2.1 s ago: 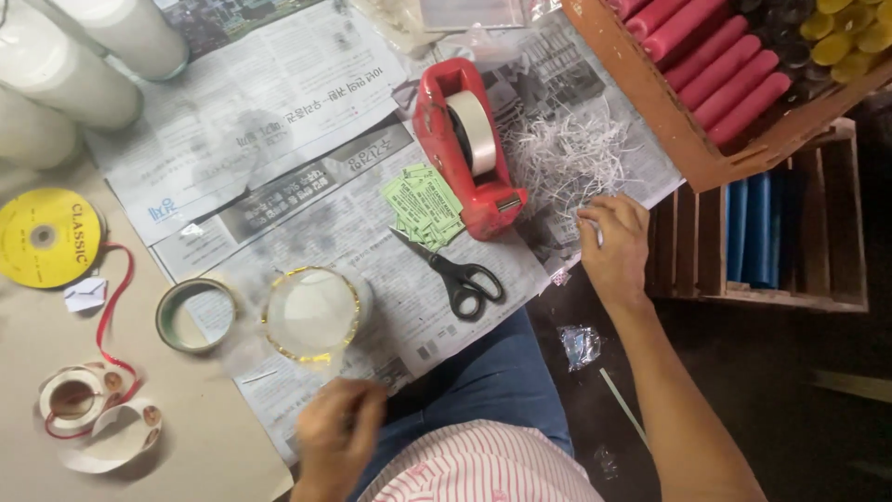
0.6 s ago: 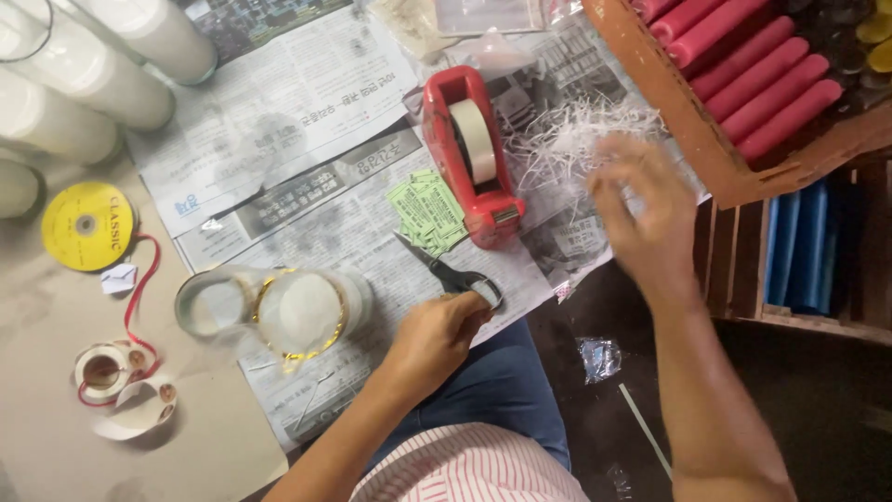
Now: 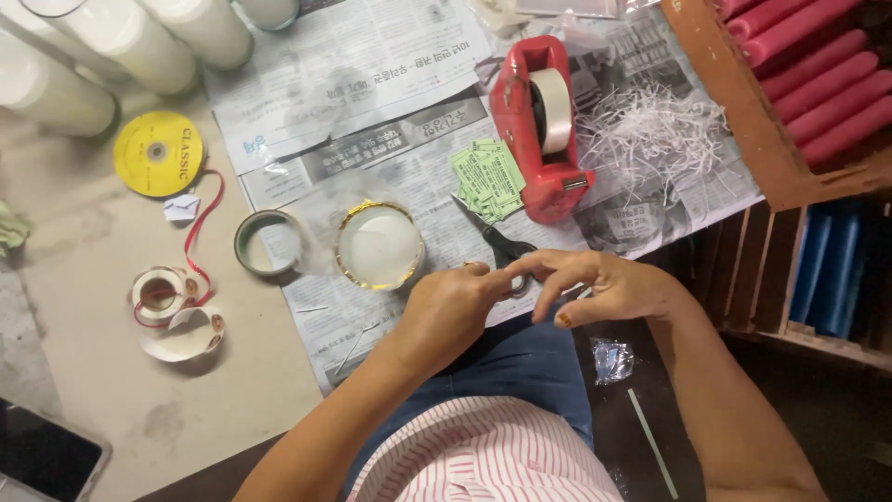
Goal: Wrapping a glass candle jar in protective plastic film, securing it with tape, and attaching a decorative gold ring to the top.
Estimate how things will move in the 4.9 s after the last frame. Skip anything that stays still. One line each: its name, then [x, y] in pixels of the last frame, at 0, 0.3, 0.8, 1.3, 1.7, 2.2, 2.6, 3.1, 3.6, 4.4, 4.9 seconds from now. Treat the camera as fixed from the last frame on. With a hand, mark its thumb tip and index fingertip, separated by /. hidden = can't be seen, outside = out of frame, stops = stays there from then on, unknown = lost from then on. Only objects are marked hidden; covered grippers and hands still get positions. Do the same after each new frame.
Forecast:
gold-rimmed glass candle jar in clear plastic wrap: [379, 247] [379, 247] [379, 247] [379, 247] [381, 246] [386, 250] [357, 246] [377, 260] [379, 260] [386, 253] [391, 246]
piece of white string: hidden hidden hidden hidden hidden hidden hidden hidden [384, 245] [391, 221] [428, 207]
left hand: [498, 287]/[507, 293] [486, 298]/[495, 269] [375, 306]/[311, 192] [285, 325]/[231, 214] [390, 271]/[382, 224] [392, 238]/[401, 222] [384, 274]/[338, 196] [398, 250]/[402, 248] [383, 237]/[385, 247] [385, 234]/[385, 250] [397, 241]/[387, 246]
right hand: [550, 323]/[533, 322] [520, 292]/[516, 314] [412, 290]/[404, 197] [434, 286]/[417, 197] [394, 282]/[370, 199] [378, 264]/[386, 252] [357, 260]/[354, 255] [381, 253]/[358, 253] [388, 244]/[379, 242] [403, 198]/[401, 225] [425, 187]/[421, 185]

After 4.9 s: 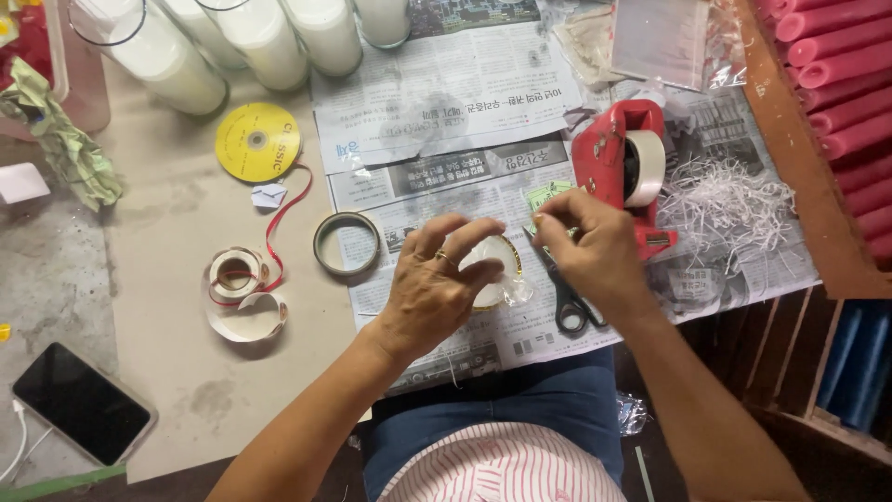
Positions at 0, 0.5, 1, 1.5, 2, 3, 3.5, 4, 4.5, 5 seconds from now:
gold-rimmed glass candle jar in clear plastic wrap: [492, 273] [498, 274] [502, 272] [742, 368] outside [680, 378] [615, 353] [540, 302] [566, 287] [565, 288]
piece of white string: [537, 244] [509, 255] [524, 287] [559, 307] [642, 354] [578, 308] [556, 292] [521, 268] [546, 253] [555, 320]
left hand: [502, 270]/[490, 273] [491, 261]/[487, 276] [490, 250]/[484, 271] [675, 377]/[678, 365] outside [825, 371]/[814, 386] [593, 357]/[568, 367] [536, 298]/[533, 305] [533, 306]/[547, 300] [520, 284]/[534, 282]
right hand: [535, 224]/[531, 222] [519, 250]/[514, 253] [530, 291]/[521, 307] [475, 403]/[472, 358] [614, 347]/[595, 330] [593, 410]/[607, 401] [556, 289]/[524, 280] [529, 265]/[531, 283] [548, 239]/[545, 262] [585, 324]/[584, 337]

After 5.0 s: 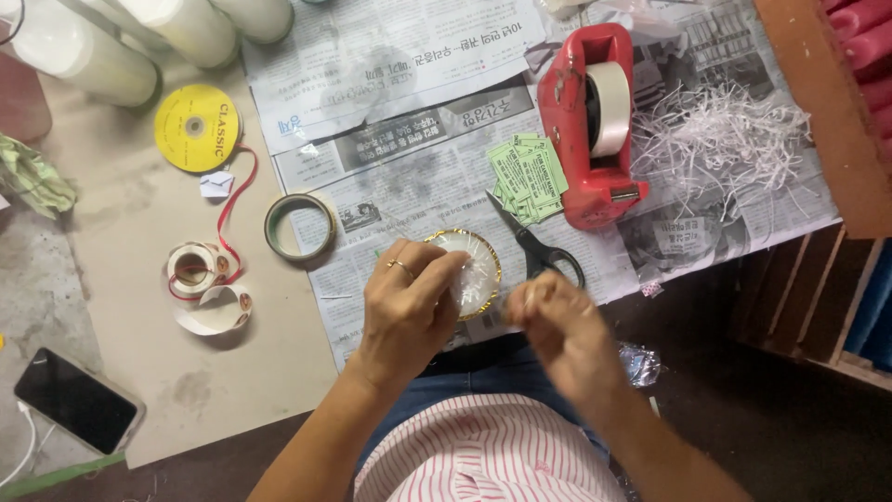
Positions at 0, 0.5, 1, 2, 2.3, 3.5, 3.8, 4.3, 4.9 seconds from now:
gold-rimmed glass candle jar in clear plastic wrap: [467, 275] [449, 296] [464, 299] [429, 297] stops
piece of white string: [495, 300] [479, 320] [438, 346] [421, 259] [421, 262] [471, 265] [445, 265] [464, 254] [400, 203]
left hand: [448, 265]/[463, 261] [456, 268]/[456, 266] [483, 250]/[457, 256] [424, 281]/[430, 274] [412, 278]/[421, 279] [398, 289]/[407, 296] [400, 273]/[408, 285] [405, 278]/[410, 287] [435, 307]/[438, 310]
right hand: [533, 300]/[534, 314] [510, 334]/[496, 351] [429, 380]/[435, 389] [416, 231]/[414, 255] [423, 243]/[426, 260] [516, 230]/[515, 236] [467, 205]/[473, 217] [501, 205]/[494, 224] [419, 147]/[412, 148]

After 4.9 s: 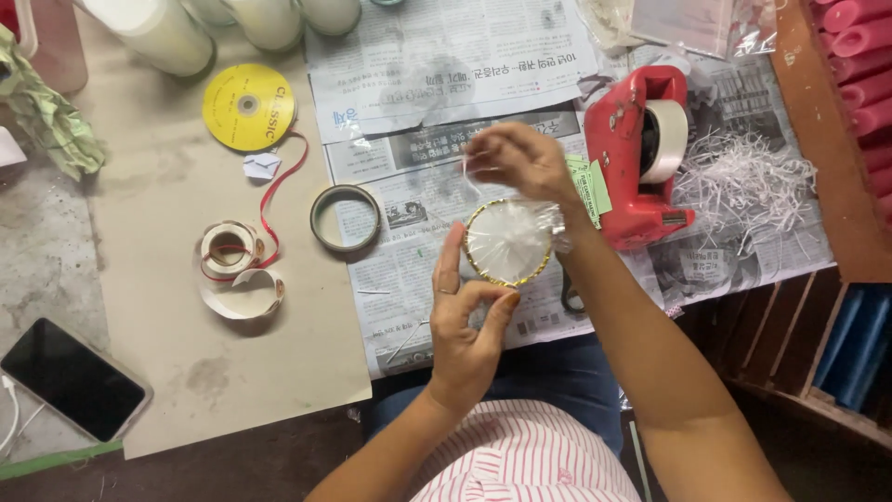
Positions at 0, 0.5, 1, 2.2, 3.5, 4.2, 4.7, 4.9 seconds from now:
black-handled scissors: [570, 290] [571, 271] [608, 314] [601, 287] [579, 275] stops
piece of white string: [478, 195] [469, 193] [488, 241] hidden hidden hidden hidden hidden
thin red ribbon: [265, 199] [265, 199] [265, 199] [265, 199] [354, 244] [386, 246] [399, 218] [405, 212]
left hand: [511, 297]/[512, 301] [474, 225]/[470, 233] [476, 245]/[471, 251] [334, 297]/[332, 275] [329, 229]/[307, 209] [505, 290]/[506, 276] [490, 245]/[504, 228] [492, 241]/[513, 248]
right hand: [498, 145]/[486, 146] [587, 293]/[593, 262] [616, 374]/[595, 309] [628, 315]/[612, 274] [426, 268]/[399, 267] [527, 278]/[523, 275] [554, 233]/[552, 237] [528, 196]/[528, 194]

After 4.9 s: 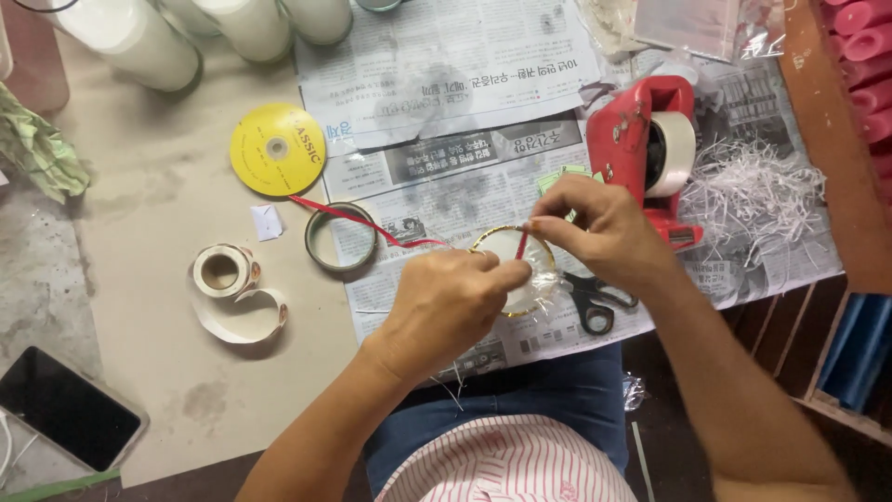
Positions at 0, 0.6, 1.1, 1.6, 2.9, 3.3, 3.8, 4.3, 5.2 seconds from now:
black-handled scissors: [588, 294] [588, 294] [588, 294] [588, 294] [588, 294] [588, 294] [588, 294] [588, 294] [602, 327]
thin red ribbon: [404, 243] [383, 215] [443, 231] [384, 235] [377, 243] [370, 249] [369, 263] [396, 282] [489, 321]
left hand: [495, 275]/[516, 282] [485, 236]/[486, 233] [479, 255]/[485, 242] [499, 269]/[498, 278] [492, 253]/[495, 255] [493, 257]/[490, 271] [493, 266]/[492, 282] [498, 282]/[495, 291] [515, 288]/[492, 210]
right hand: [531, 226]/[531, 224] [509, 258]/[503, 250] [514, 257]/[502, 251] [514, 257]/[510, 249] [517, 250]/[514, 245] [506, 225]/[502, 223] [504, 207]/[497, 207] [504, 212]/[498, 208] [608, 357]/[608, 313]

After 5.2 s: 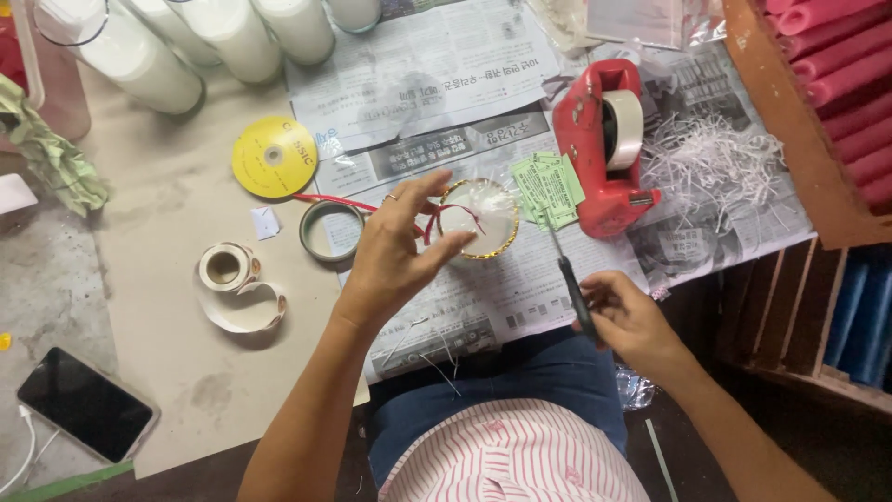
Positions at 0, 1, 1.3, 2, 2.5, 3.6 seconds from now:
black-handled scissors: [571, 283] [476, 260] [476, 255] [609, 266] [544, 232] [536, 226]
thin red ribbon: [425, 223] [329, 190] [337, 188] stops
left hand: [477, 240]/[451, 171] [441, 207]/[439, 220] [441, 206]/[440, 220] [502, 216]/[476, 181] [482, 185]/[476, 186] [510, 188]/[496, 190]
right hand: [584, 317]/[582, 278] [501, 302]/[469, 284] [492, 298]/[467, 277] [614, 328]/[595, 264] [571, 293]/[551, 218] [566, 271]/[529, 209]

